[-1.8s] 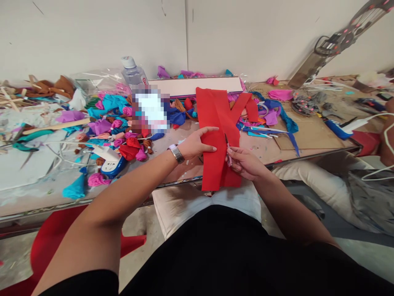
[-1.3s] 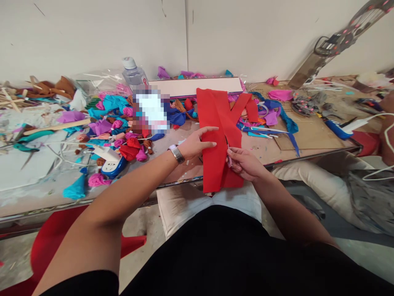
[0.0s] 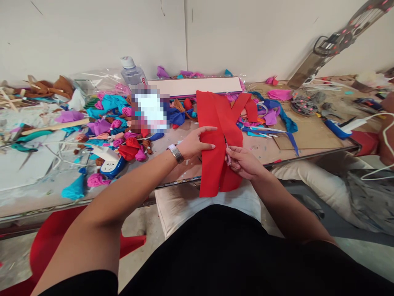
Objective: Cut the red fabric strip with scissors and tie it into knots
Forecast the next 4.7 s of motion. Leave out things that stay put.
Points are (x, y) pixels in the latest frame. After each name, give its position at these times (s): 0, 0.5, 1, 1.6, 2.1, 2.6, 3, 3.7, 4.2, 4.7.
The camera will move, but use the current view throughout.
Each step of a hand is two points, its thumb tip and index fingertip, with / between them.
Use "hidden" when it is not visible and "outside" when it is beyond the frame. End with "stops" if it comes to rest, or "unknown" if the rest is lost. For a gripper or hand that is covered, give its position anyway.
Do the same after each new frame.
left hand: (216, 148)/(218, 130) (217, 149)/(219, 130) (216, 143)/(217, 131) (215, 144)/(216, 131) (215, 141)/(216, 131) (215, 143)/(217, 133) (216, 143)/(217, 134) (215, 145)/(215, 130) (214, 142)/(214, 126) (212, 141)/(212, 124)

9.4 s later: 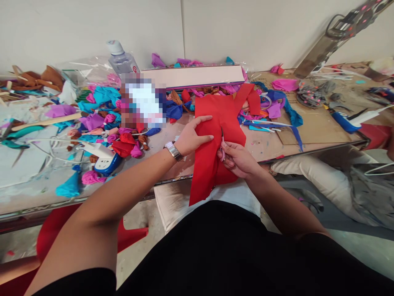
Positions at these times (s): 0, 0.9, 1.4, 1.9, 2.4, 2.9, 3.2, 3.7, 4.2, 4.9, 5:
left hand: (212, 137)/(212, 118) (212, 137)/(212, 118) (213, 139)/(213, 119) (212, 139)/(214, 119) (213, 139)/(214, 119) (210, 130)/(211, 121) (212, 134)/(212, 123) stops

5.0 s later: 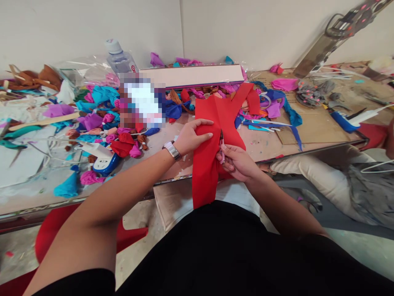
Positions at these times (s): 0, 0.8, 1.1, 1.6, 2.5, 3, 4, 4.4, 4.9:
right hand: (220, 144)/(223, 154) (222, 140)/(219, 147) stops

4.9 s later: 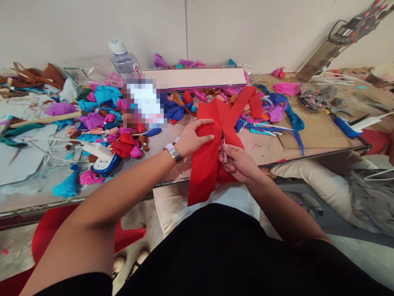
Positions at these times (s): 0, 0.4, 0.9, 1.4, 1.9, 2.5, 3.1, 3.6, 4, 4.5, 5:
left hand: (213, 136)/(213, 123) (211, 132)/(211, 123) (212, 135)/(211, 120) (211, 136)/(210, 119) (211, 135)/(208, 119) (211, 136)/(208, 119) (211, 136)/(209, 119) (212, 136)/(209, 119) (208, 128)/(208, 119) (205, 129)/(207, 119) (207, 132)/(209, 118)

